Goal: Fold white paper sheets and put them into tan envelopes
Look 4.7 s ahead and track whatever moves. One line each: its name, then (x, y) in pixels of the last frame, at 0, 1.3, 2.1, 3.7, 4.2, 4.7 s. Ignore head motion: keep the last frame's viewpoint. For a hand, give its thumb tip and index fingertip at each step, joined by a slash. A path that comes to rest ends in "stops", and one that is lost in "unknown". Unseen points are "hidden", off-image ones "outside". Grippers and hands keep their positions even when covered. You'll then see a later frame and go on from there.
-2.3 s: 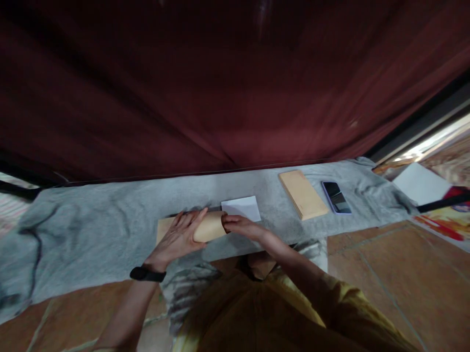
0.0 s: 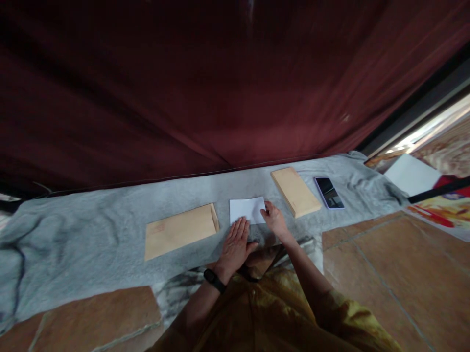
folded white paper sheet: (248, 210) (247, 210) (244, 211) (255, 219) (250, 215) (249, 211)
left hand: (255, 243)/(250, 222) (244, 239)/(238, 221) (240, 219)/(236, 207) (238, 218)/(239, 224) (234, 219)/(234, 220) (221, 215)/(226, 220)
right hand: (263, 211)/(261, 205) (263, 235)/(261, 219) (253, 215)/(255, 202) (265, 208)/(263, 211) (262, 215)/(259, 214) (261, 213)/(259, 217)

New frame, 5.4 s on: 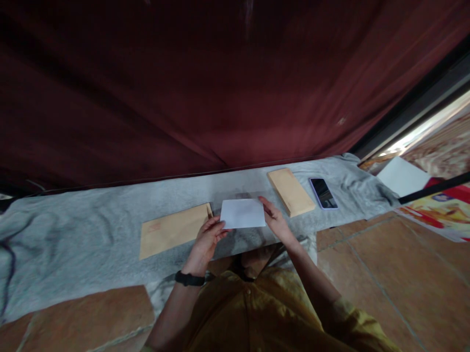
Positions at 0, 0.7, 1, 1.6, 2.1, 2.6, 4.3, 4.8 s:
tan envelope: (175, 231) (176, 230) (178, 228) (178, 227) (178, 227) (177, 227) (199, 232) (197, 223)
left hand: (226, 222)/(223, 219) (210, 237)/(200, 209) (190, 245)/(190, 211) (190, 243)/(192, 208) (189, 243)/(192, 207) (191, 240)/(192, 207) (208, 245)/(212, 214) (205, 238)/(206, 205)
right hand: (261, 211)/(257, 201) (259, 217)/(258, 216) (260, 218)/(258, 217) (262, 216)/(260, 213) (217, 220)/(211, 218) (206, 225)/(206, 225) unknown

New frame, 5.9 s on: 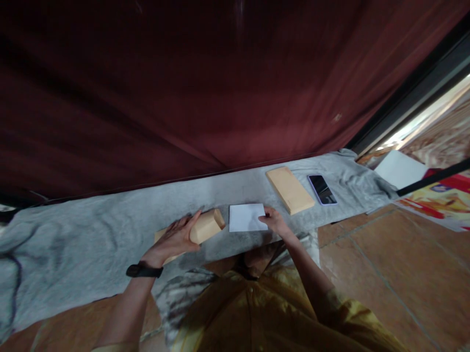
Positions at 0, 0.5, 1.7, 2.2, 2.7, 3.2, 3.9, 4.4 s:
tan envelope: (190, 234) (191, 233) (191, 232) (199, 231) (201, 228) (207, 220) (212, 214) (213, 205)
folded white paper sheet: (248, 217) (248, 215) (233, 221) (227, 219) (231, 218) (237, 212) (240, 216) (236, 226)
left hand: (196, 246)/(200, 212) (196, 247)/(201, 213) (197, 246)/(203, 214) (203, 246)/(212, 212) (206, 242)/(215, 212) (207, 237)/(216, 209) (221, 239)/(208, 228) (230, 233)/(213, 219)
right hand: (260, 218)/(257, 217) (261, 213)/(262, 214) (242, 219)/(243, 224) (231, 226)/(228, 226) (235, 227)/(230, 229) (236, 224)/(232, 223) (238, 218)/(237, 221) (237, 221)/(238, 224)

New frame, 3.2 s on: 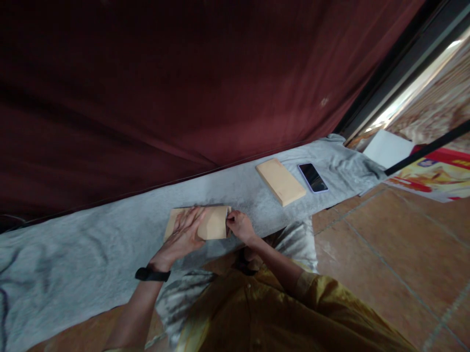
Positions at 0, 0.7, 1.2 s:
tan envelope: (198, 223) (203, 216) (203, 206)
folded white paper sheet: (229, 210) (232, 214) (229, 225)
left hand: (201, 239)/(206, 211) (214, 240)/(200, 231) (223, 233)/(205, 221)

